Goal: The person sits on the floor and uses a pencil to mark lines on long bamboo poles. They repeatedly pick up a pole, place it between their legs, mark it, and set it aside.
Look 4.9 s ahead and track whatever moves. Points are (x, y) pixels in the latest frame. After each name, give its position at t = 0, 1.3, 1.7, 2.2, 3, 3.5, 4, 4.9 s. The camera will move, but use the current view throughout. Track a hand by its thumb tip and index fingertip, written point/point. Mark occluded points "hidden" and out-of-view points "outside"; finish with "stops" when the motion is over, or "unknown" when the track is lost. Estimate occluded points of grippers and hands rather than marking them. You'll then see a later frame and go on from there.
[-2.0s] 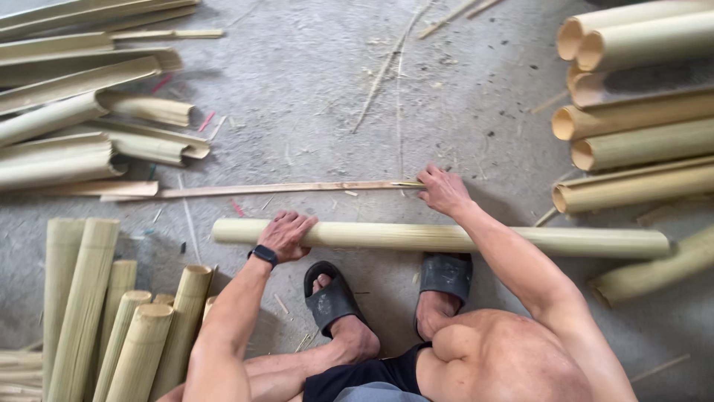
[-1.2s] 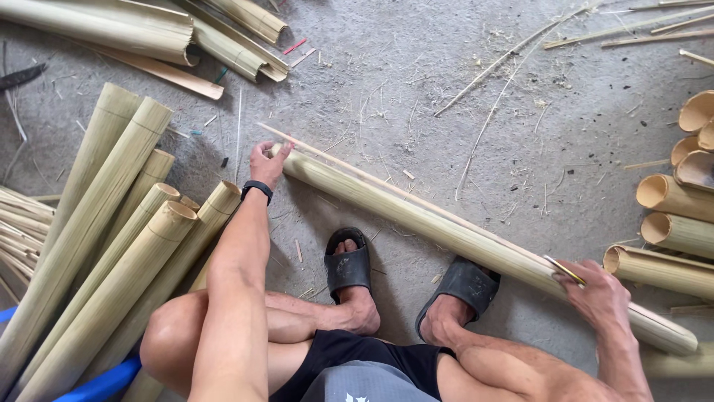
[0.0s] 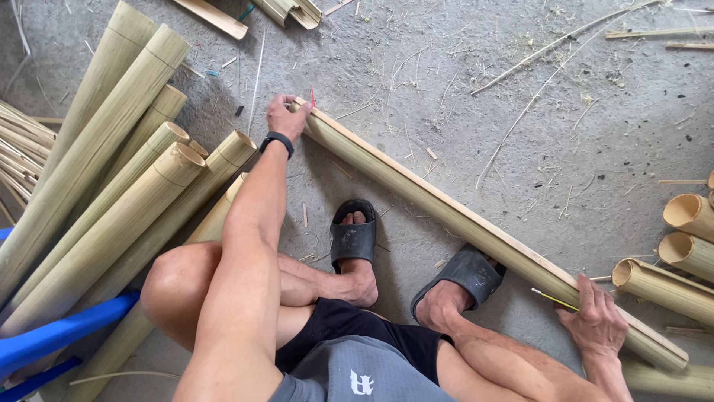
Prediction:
yellow and black pencil: (556, 300) (473, 266) (455, 277) (460, 270) (567, 274) (509, 267) (513, 270) (515, 260)
long flat bamboo strip: (486, 227) (351, 137) (334, 142) (330, 148) (348, 142) (349, 145) (351, 143) (371, 128)
pale green bamboo pole: (480, 232) (346, 145) (328, 151) (321, 154) (336, 152) (337, 154) (338, 151) (348, 151)
left hand: (309, 106)/(293, 100) (335, 155)/(349, 134) (308, 163)/(330, 133) (314, 168)/(336, 142) (418, 221)/(438, 202) (419, 223)/(437, 205) (429, 230)/(439, 204) (435, 232)/(453, 211)
right hand: (560, 309)/(581, 275) (474, 268)/(495, 243) (454, 273)/(473, 243) (459, 270)/(477, 243) (549, 248)/(523, 249) (478, 242)/(486, 245) stops

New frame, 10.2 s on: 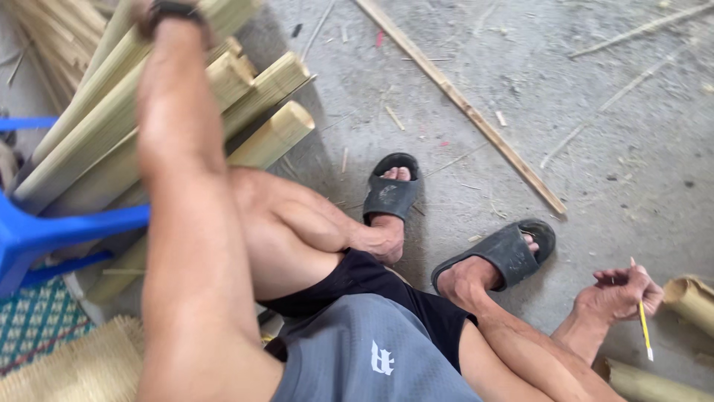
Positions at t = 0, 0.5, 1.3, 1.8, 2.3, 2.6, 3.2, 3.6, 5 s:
yellow and black pencil: (643, 318) outside outside (700, 373) (657, 317) (614, 275) (564, 165) (563, 168) (645, 282)
long flat bamboo strip: (446, 89) (446, 89) (446, 89) (446, 89) (446, 89) (446, 89) (435, 51) (438, 61) (533, 175)
pale green bamboo pole: (117, 117) (152, 113) stops
yellow-green bamboo pole with brownish end: (658, 387) (658, 387) (658, 387) outside (689, 302) (621, 236) (520, 200) (524, 190) (521, 192)
left hand: (224, 23)/(197, 9) (357, 29)/outside (553, 173)/(558, 149) (605, 227)/(622, 198) (642, 266)/(627, 230) (538, 228)/(553, 195) (437, 149)/(470, 120) (359, 50)/(335, 25) (350, 39)/(333, 26)
right hand: (644, 270)/(640, 277) outside (700, 286)/(684, 287) (659, 348)/(686, 379) (622, 287)/(614, 272) (591, 275)/(582, 278) (552, 186)/(573, 172) (581, 190)/(582, 183) (621, 283)/(639, 270)

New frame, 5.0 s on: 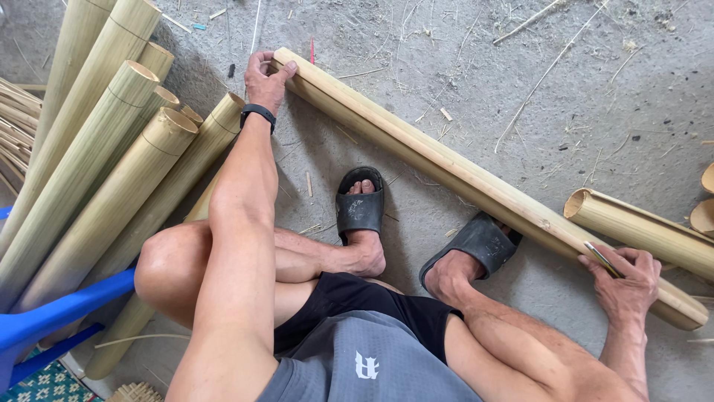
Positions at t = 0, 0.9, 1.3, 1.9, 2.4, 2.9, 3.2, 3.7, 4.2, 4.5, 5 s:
yellow and black pencil: (604, 260) (559, 232) (564, 238) (569, 242) (615, 246) (588, 220) (568, 222) (564, 215) (566, 231) (562, 228) (558, 231)
long flat bamboo strip: (486, 179) (493, 178) (482, 175) (435, 141) (342, 83) (352, 92) (357, 95) (362, 100) (409, 74) (412, 86) (412, 86)
yellow-green bamboo pole with brownish end: (482, 190) (488, 187) (473, 185) (423, 149) (347, 95) (368, 107) (373, 110) (374, 111) (395, 114) stops
left hand: (294, 65)/(275, 54) (292, 57)/(279, 53) (481, 212)/(510, 186) (444, 172)/(467, 156) (342, 120)/(373, 93) (329, 116)/(365, 83) (333, 115)/(368, 85) (333, 116)/(367, 86) (409, 108)/(417, 87) (449, 193)/(476, 167) (451, 192)/(479, 169)
right hand: (584, 264)/(597, 249) (550, 231)/(557, 224) (554, 237)/(562, 229) (552, 240)/(576, 232) (615, 231)/(571, 218) (541, 201)/(545, 205) (524, 201)/(531, 207) (520, 199)/(528, 205) (529, 204)/(534, 209) (523, 205)/(528, 212) (522, 208)/(529, 213)

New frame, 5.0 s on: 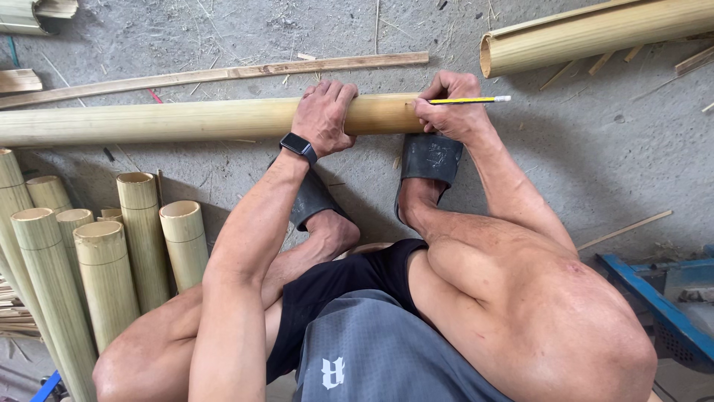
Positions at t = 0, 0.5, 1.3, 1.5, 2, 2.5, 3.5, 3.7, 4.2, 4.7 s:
yellow and black pencil: (464, 100) (466, 102) (469, 100) (468, 100) (468, 104) (466, 106) (465, 105) (463, 107) (463, 107) (481, 129)
left hand: (349, 134)/(353, 95) (353, 138)/(352, 95) (356, 141)/(351, 97) (357, 138)/(353, 93) (358, 137)/(356, 92) (356, 140)/(355, 95) (356, 137)/(353, 95) (356, 138)/(352, 96) (356, 133)/(351, 98) (288, 128)/(298, 86)
right hand: (415, 103)/(425, 104) (417, 102)/(428, 105) (416, 108)/(428, 110) (418, 105)/(428, 108) (416, 108)/(427, 111) (415, 111)/(426, 114) (414, 113)/(425, 114) (413, 112)/(423, 114) (416, 110)/(425, 113) (446, 79)/(449, 79)

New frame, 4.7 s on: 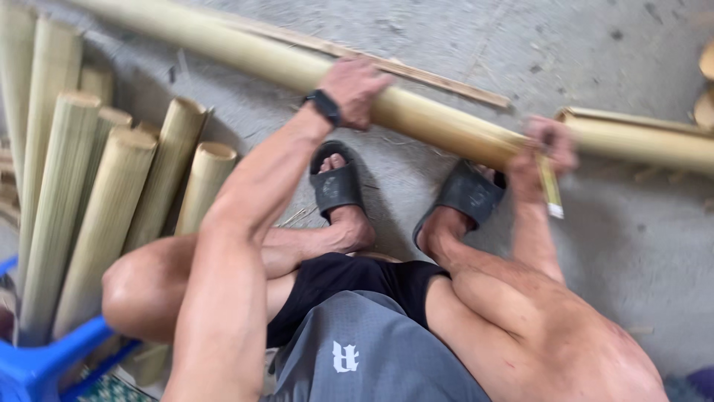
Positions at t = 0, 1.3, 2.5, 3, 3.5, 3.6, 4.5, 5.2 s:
yellow and black pencil: (548, 182) (613, 155) outside (555, 147) (692, 161) (672, 169) (463, 77) (581, 172)
long flat bamboo strip: (324, 46) (324, 46) (324, 46) (324, 46) (324, 46) (324, 46) (287, 19) (408, 105)
yellow-green bamboo pole with brownish end: (296, 69) (158, 247) hidden hidden hidden hidden (123, 274) (123, 274)
yellowish split bamboo pole: hidden hidden outside (685, 144) (579, 133) (586, 135) (452, 141) (428, 136)
left hand: (360, 114)/(387, 79) (269, 160)/(257, 117) (517, 149)/(565, 93) (492, 158)/(506, 122) (331, 146)/(346, 120) (324, 127)/(340, 93) (258, 73)/(212, 34) (241, 62)/(205, 38)
right hand: (535, 124)/(534, 125) (583, 116)/(571, 122) (681, 141)/(650, 154) (565, 151)/(540, 160) (649, 138)/(629, 145) (630, 142)/(612, 150) (486, 91)/(488, 76) (565, 181)/(568, 169)

